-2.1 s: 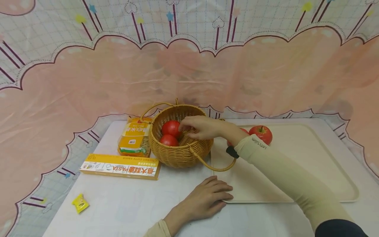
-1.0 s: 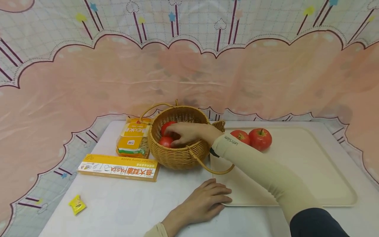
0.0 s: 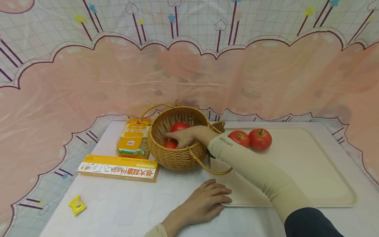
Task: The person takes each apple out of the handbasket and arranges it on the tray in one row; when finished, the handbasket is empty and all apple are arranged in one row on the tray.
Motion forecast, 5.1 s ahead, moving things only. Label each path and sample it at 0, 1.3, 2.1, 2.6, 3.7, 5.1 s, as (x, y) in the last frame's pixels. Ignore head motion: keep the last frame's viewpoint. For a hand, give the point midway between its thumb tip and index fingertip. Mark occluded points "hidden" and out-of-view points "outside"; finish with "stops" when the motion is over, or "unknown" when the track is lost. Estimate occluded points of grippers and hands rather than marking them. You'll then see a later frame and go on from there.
red apple: (171, 144) (178, 135) (187, 128) (195, 127) (217, 126) (254, 127)
right hand: (164, 147) (171, 136) (179, 127) (185, 124) (211, 123) (248, 123)

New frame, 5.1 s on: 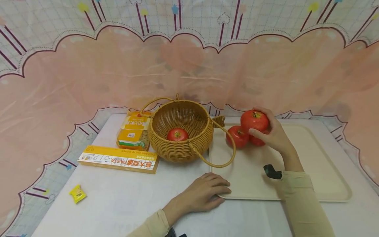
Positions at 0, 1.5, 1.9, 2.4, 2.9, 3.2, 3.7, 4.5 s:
red apple: (254, 122) (281, 125) (283, 126) (283, 131) (282, 133) stops
right hand: (248, 119) (275, 119) (278, 120) (278, 124) (277, 128) (277, 128) (278, 128) (283, 121)

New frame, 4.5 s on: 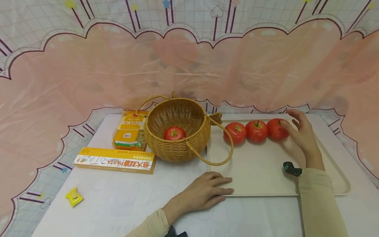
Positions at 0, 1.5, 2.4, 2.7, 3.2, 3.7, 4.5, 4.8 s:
right hand: (281, 116) (232, 117) (198, 119) (191, 120) (180, 126) (175, 130) (169, 134) (168, 136)

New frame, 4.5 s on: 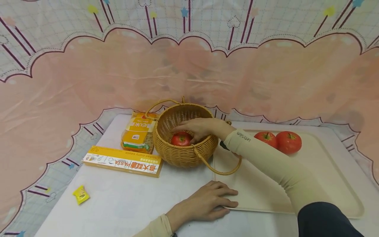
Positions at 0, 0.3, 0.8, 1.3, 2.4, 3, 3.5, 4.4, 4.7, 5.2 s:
red apple: (182, 140) (182, 140) (182, 140) (183, 140) (182, 128) (193, 123) (204, 120) (235, 122) (245, 126) (260, 125)
right hand: (177, 138) (177, 140) (177, 141) (179, 141) (175, 128) (184, 121) (196, 118) (228, 119) (238, 122) (252, 121)

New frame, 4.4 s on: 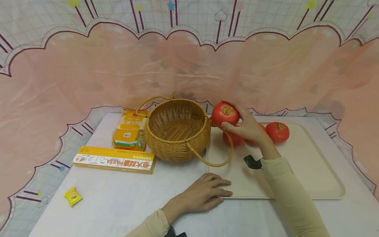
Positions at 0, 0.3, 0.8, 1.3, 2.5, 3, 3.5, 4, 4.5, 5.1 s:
red apple: (225, 115) (235, 119) (249, 118) (260, 117) (283, 117) (289, 119) (294, 120) (299, 121) (301, 125) (301, 128)
right hand: (218, 113) (228, 116) (241, 114) (252, 113) (277, 111) (284, 111) (290, 112) (295, 113) (298, 115) (297, 119)

